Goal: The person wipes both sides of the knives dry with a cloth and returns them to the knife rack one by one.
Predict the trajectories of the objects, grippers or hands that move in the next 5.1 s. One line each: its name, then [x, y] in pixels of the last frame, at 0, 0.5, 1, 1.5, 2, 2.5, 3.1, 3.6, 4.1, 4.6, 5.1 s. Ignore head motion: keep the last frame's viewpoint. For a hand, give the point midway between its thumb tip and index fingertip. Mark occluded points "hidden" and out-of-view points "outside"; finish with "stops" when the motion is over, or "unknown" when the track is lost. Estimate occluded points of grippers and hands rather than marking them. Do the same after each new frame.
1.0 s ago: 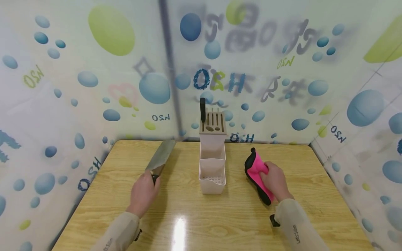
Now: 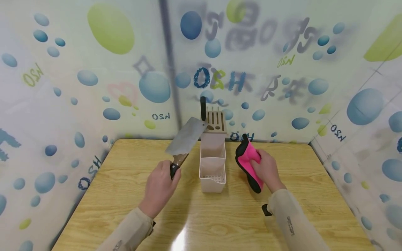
steel cleaver with black handle: [187, 140] [196, 138] [202, 139] [209, 140] [211, 140] [211, 143] [206, 145] [209, 163] [207, 162] [210, 144] [211, 144]
pink cloth with black trim: [249, 161] [245, 152] [242, 146] [237, 145] [236, 142] [235, 140] [234, 141] [234, 140] [234, 140] [242, 139] [245, 138]
left hand: [172, 169] [182, 167] [188, 169] [194, 168] [196, 168] [199, 168] stops
right hand: [250, 155] [247, 144] [243, 136] [236, 137] [235, 137] [228, 140] [223, 146] [213, 148] [217, 147] [227, 143] [230, 140]

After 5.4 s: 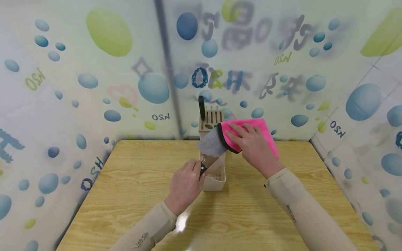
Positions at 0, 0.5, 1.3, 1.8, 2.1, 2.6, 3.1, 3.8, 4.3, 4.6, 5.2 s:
steel cleaver with black handle: [212, 142] [215, 140] [212, 139] [206, 139] [223, 122] [221, 122] [219, 123] [212, 131] [215, 131] [216, 132] [218, 135]
pink cloth with black trim: [247, 133] [250, 130] [244, 132] [236, 137] [231, 140] [229, 144] [232, 144] [239, 138] [247, 134] [253, 132] [257, 129]
left hand: [199, 168] [200, 167] [200, 162] [200, 161] [200, 159] [200, 157] [200, 159] [199, 161] [199, 160] [200, 159] [201, 163]
right hand: [231, 136] [236, 131] [228, 134] [219, 140] [215, 144] [210, 150] [216, 149] [223, 141] [232, 134] [238, 131] [239, 128]

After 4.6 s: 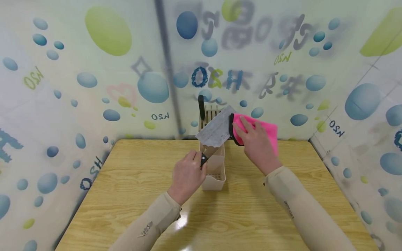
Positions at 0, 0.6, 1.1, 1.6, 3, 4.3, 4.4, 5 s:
steel cleaver with black handle: [216, 131] [218, 135] [218, 135] [213, 138] [205, 141] [216, 135] stops
pink cloth with black trim: [252, 131] [257, 129] [253, 130] [246, 133] [234, 137] [248, 126] stops
right hand: [238, 131] [238, 128] [234, 129] [225, 135] [215, 143] [235, 128] [236, 127] [238, 128]

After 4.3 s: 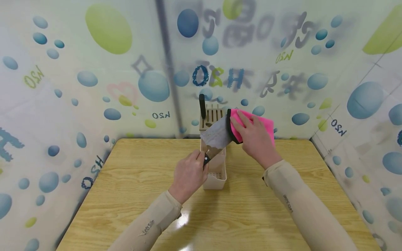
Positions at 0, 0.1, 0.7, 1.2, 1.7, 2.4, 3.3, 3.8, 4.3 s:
steel cleaver with black handle: [217, 134] [218, 133] [219, 132] [218, 130] [216, 130] [211, 134] [216, 139] [218, 137] [226, 111]
pink cloth with black trim: [249, 125] [250, 125] [250, 125] [247, 127] [240, 128] [231, 134] [235, 130] [236, 129] [228, 135]
left hand: [202, 160] [202, 160] [202, 159] [203, 158] [206, 154] [207, 155] [208, 156] [211, 156] [210, 150]
right hand: [236, 127] [237, 126] [239, 127] [236, 130] [227, 131] [219, 137] [223, 131] [227, 125] [220, 132]

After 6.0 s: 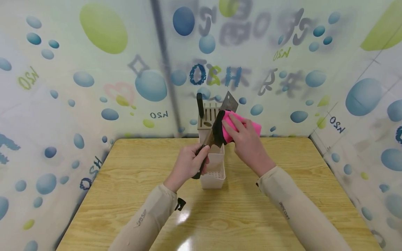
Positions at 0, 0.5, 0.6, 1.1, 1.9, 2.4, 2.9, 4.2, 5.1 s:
steel cleaver with black handle: [215, 130] [219, 130] [219, 130] [221, 130] [216, 126] [217, 112] [216, 114] [215, 118] [218, 114]
pink cloth with black trim: [236, 127] [239, 122] [240, 121] [243, 117] [237, 125] [230, 131] [227, 135] [223, 140] [227, 133]
left hand: [205, 154] [206, 157] [206, 158] [206, 159] [204, 155] [203, 151] [202, 149] [198, 142] [201, 148]
right hand: [226, 129] [229, 122] [230, 120] [233, 116] [227, 126] [222, 135] [219, 138] [210, 145] [215, 136]

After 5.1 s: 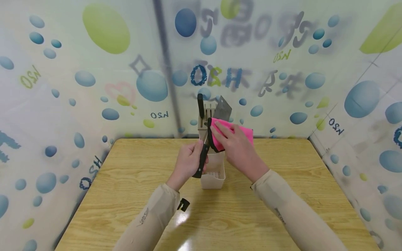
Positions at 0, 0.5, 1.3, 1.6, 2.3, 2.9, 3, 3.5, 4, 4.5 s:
steel cleaver with black handle: [219, 114] [211, 135] [217, 133] [217, 132] [216, 128] [209, 134] [207, 135] [202, 152] [203, 152] [209, 141]
pink cloth with black trim: [227, 133] [230, 130] [236, 123] [235, 125] [230, 132] [226, 131] [225, 132] [223, 137] [224, 136] [228, 131]
right hand: [216, 136] [220, 132] [229, 123] [231, 125] [227, 127] [218, 133] [218, 134] [213, 142] [215, 139] [219, 134]

